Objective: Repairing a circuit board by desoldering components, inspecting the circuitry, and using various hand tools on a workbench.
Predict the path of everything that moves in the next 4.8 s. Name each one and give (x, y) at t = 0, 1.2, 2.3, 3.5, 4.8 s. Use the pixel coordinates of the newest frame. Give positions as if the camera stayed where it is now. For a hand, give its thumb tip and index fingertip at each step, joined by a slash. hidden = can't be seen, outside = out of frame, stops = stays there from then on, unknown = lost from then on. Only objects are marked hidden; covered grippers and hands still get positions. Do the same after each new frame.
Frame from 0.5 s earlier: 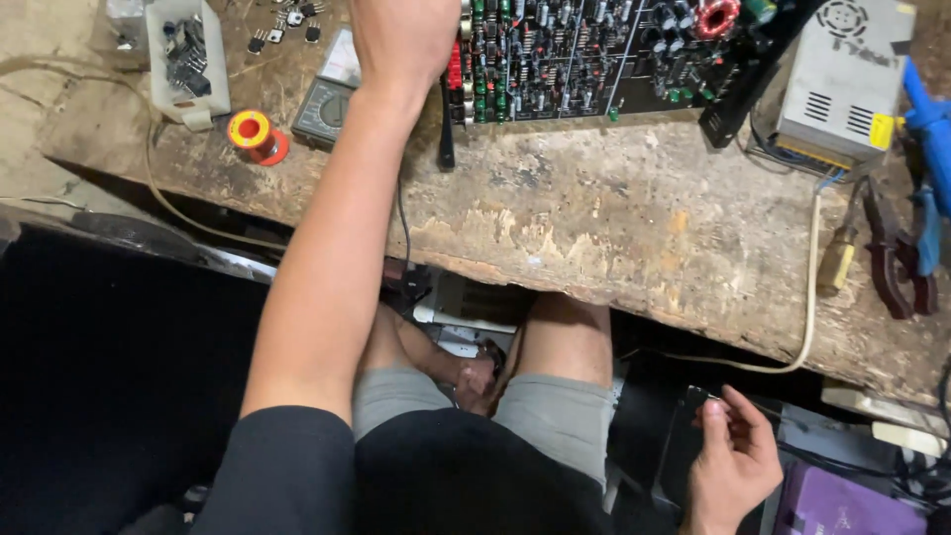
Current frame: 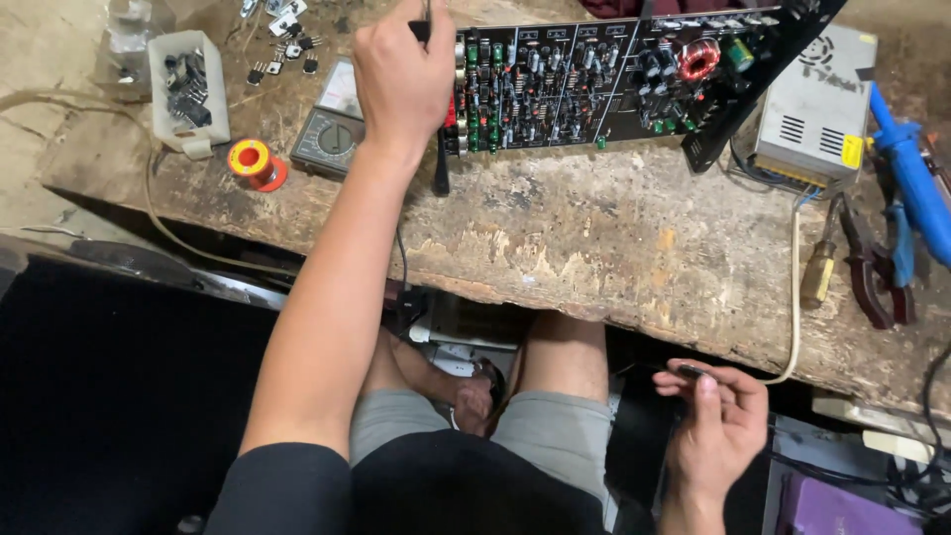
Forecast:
black circuit board with end brackets: (609, 82) (609, 105) (609, 103) (600, 109) (600, 109)
small black transistor: (689, 372) (582, 106) (565, 102) (658, 201) (722, 254)
left hand: (438, 2)/(452, 43) (437, 55)/(441, 96) (436, 57)/(440, 104) (456, 106)/(405, 104) (732, 258)/(719, 248)
right hand: (705, 376)/(713, 373) (596, 118)/(588, 92) (553, 101)/(562, 95) (672, 204)/(666, 192) outside

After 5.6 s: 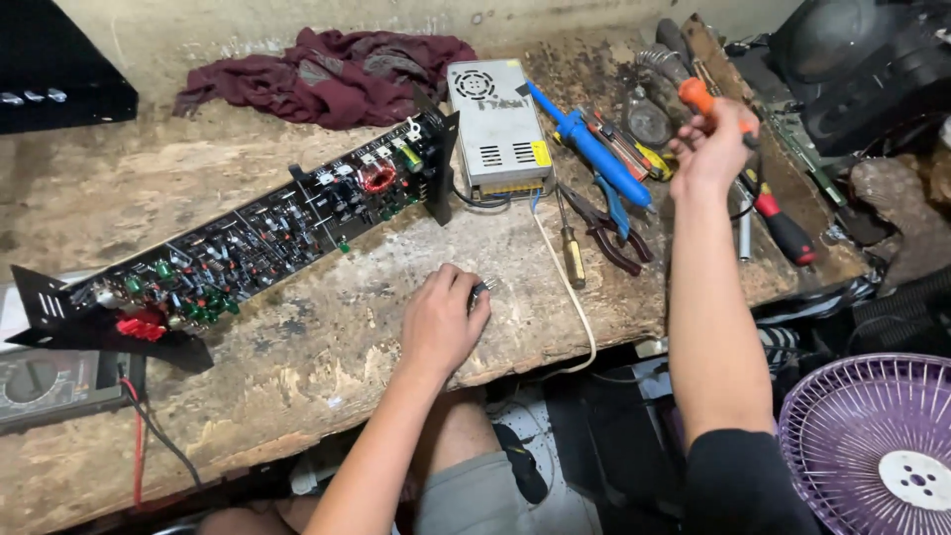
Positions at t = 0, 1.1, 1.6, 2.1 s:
orange-handled soldering iron: (698, 97) (570, 366) (538, 368) (523, 363)
right hand: (717, 104)/(715, 103) (606, 399)/(607, 365) (580, 400)/(580, 374) (570, 402)/(571, 379)

